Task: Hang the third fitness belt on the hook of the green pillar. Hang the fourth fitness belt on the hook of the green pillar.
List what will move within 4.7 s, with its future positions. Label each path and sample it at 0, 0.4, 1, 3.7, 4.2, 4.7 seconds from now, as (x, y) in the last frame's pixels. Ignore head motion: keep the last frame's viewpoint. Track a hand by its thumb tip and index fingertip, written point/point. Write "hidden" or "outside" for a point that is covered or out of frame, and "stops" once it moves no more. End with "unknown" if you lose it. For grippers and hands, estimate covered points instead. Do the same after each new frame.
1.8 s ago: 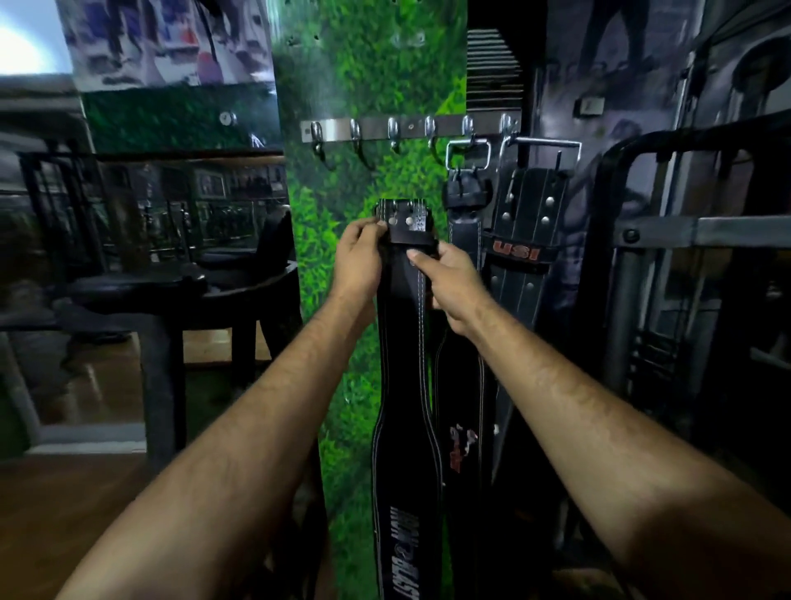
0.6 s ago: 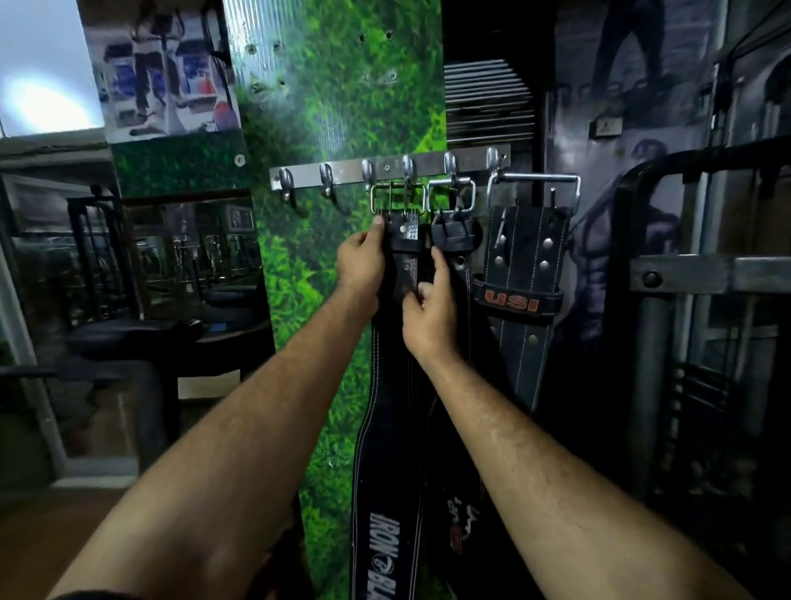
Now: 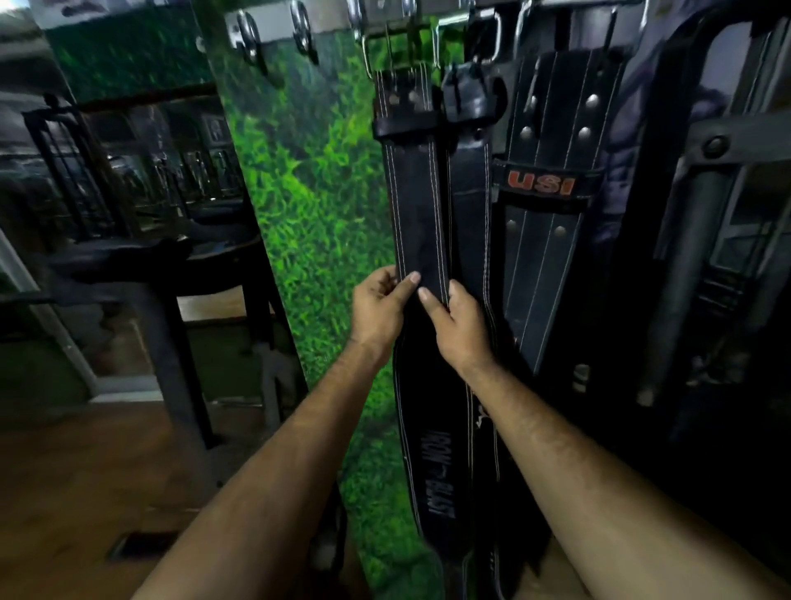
black Iron Blast fitness belt: (431, 390) (435, 361) (449, 381) (373, 493) stops
left hand: (414, 280)/(417, 276) (407, 362)/(407, 357) (421, 440)/(423, 440) outside unknown
right hand: (422, 286)/(430, 300) (420, 379)/(432, 371) (433, 433)/(445, 441) outside unknown

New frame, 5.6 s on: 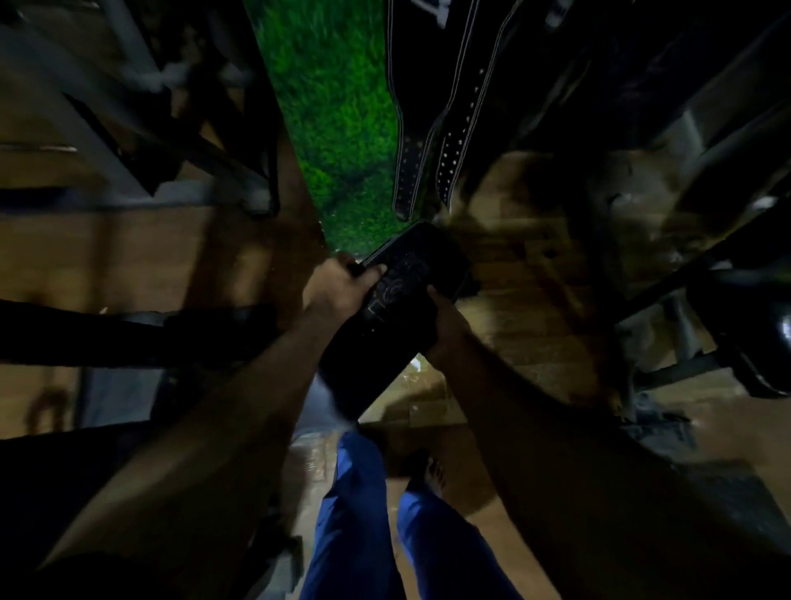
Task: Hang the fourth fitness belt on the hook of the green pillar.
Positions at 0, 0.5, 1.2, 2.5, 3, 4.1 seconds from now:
black embossed USI leather belt: (386, 319) (353, 326) (215, 154) (231, 190) (375, 35) outside
left hand: (387, 265)/(357, 288) (361, 182)/(336, 226) unknown
right hand: (415, 287)/(409, 298) (428, 236)/(403, 238) unknown

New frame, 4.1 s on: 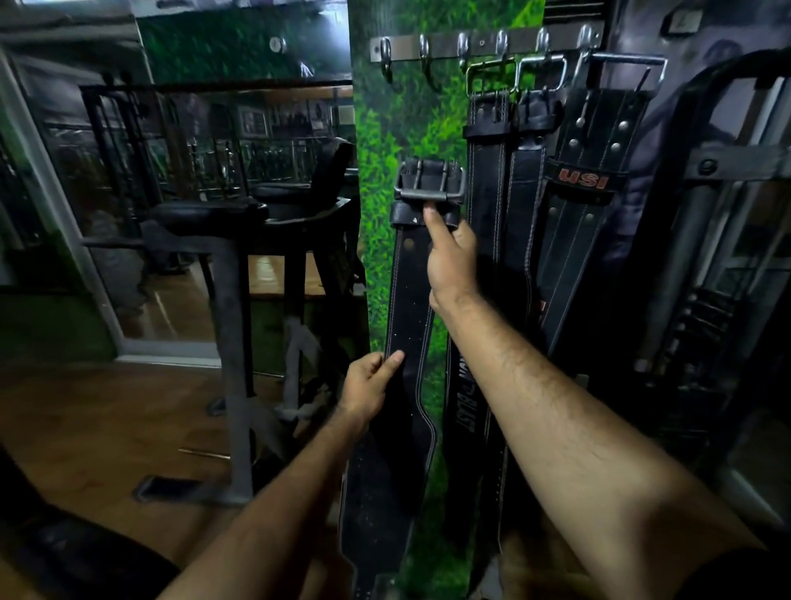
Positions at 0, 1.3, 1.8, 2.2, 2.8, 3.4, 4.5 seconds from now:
black embossed USI leather belt: (389, 458) (413, 453) (413, 463) (439, 435) (438, 447) (409, 489) (357, 475)
left hand: (402, 352)/(386, 381) (420, 376)/(426, 369) (421, 254)/(429, 272) (411, 256)/(412, 276) (399, 251)/(401, 271) (380, 291)/(381, 313) (364, 236)/(361, 200)
right hand: (426, 213)/(424, 217) (442, 197)/(438, 203) (437, 212)/(442, 223) (429, 324)/(453, 355) (414, 369)/(431, 376) (401, 433)/(433, 430) (385, 242)/(398, 212)

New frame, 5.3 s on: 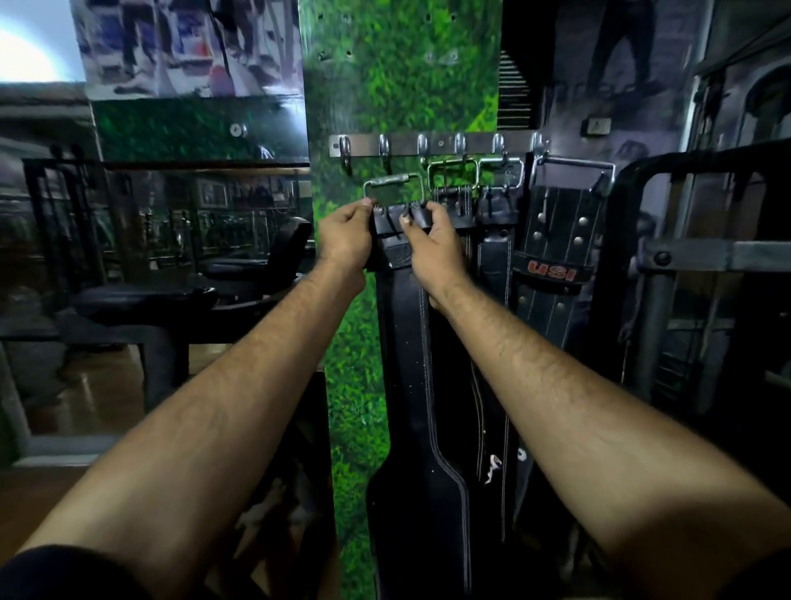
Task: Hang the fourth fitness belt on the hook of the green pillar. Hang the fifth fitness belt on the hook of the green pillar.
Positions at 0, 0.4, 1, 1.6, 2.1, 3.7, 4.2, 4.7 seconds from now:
black embossed USI leather belt: (418, 501) (390, 445) (379, 467) (383, 471) (389, 481) outside stops
left hand: (369, 202)/(381, 207) (366, 162)/(367, 170) (374, 273)/(381, 281) (385, 400)/(374, 415) (387, 475)/(385, 462) unknown
right hand: (403, 219)/(412, 209) (394, 179)/(407, 177) (383, 290)/(392, 293) (384, 412)/(400, 425) (396, 464)/(406, 451) unknown

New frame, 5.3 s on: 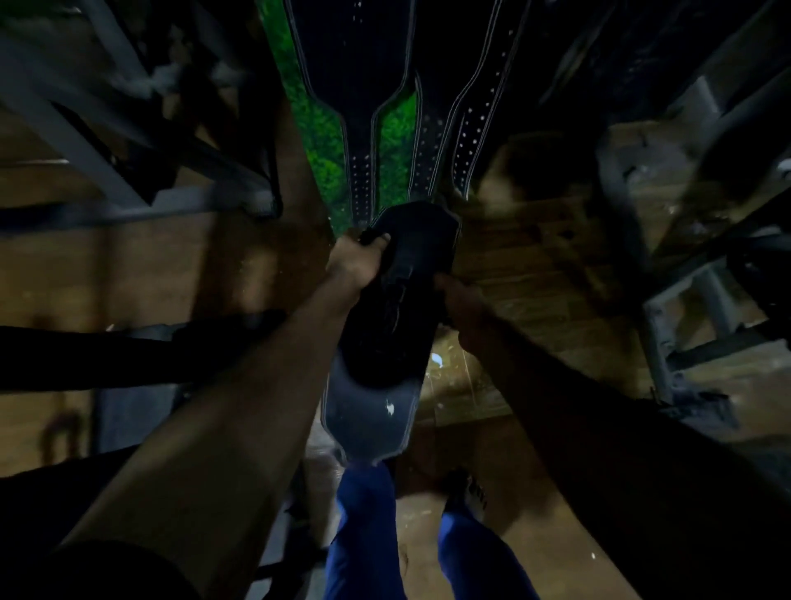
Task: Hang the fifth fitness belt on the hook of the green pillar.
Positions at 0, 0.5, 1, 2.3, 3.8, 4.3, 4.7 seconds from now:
left hand: (384, 234)/(371, 241) (492, 155)/(459, 183) unknown
right hand: (434, 283)/(429, 293) (610, 124)/(571, 141) unknown

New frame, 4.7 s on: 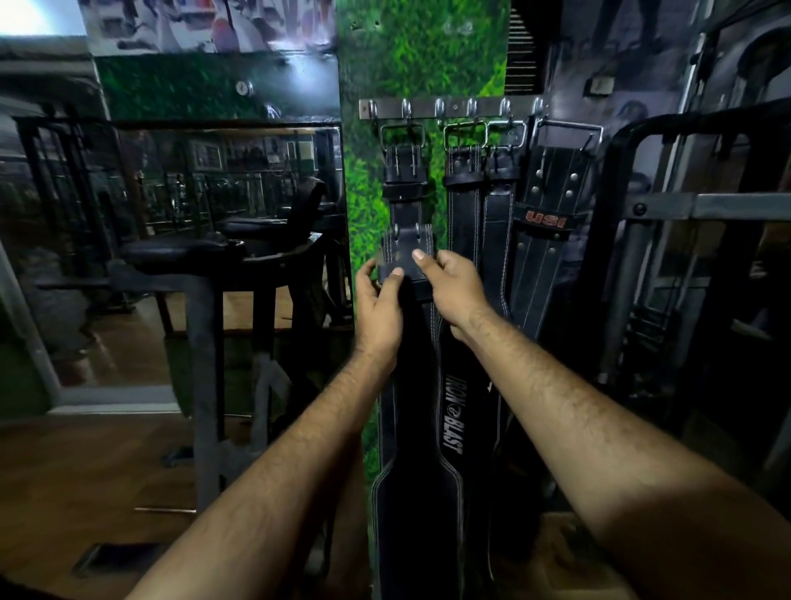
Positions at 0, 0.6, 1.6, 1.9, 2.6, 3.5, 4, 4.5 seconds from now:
black USI leather belt with tan lining: (417, 507) (455, 497) (436, 517) (458, 525) (457, 503) (432, 486) (365, 485) (352, 449)
left hand: (397, 271)/(384, 260) (453, 345)/(456, 354) (440, 359)/(430, 356) (430, 247)/(428, 256) (414, 256)/(417, 268) (376, 238)/(374, 253) (364, 244)/(367, 249) (354, 211)/(366, 214)
right hand: (411, 247)/(419, 276) (474, 212)/(476, 219) (464, 232)/(471, 242) (439, 232)/(436, 245) (423, 409)/(434, 408) (396, 420)/(428, 423) (384, 230)/(379, 252) (384, 210)/(380, 217)

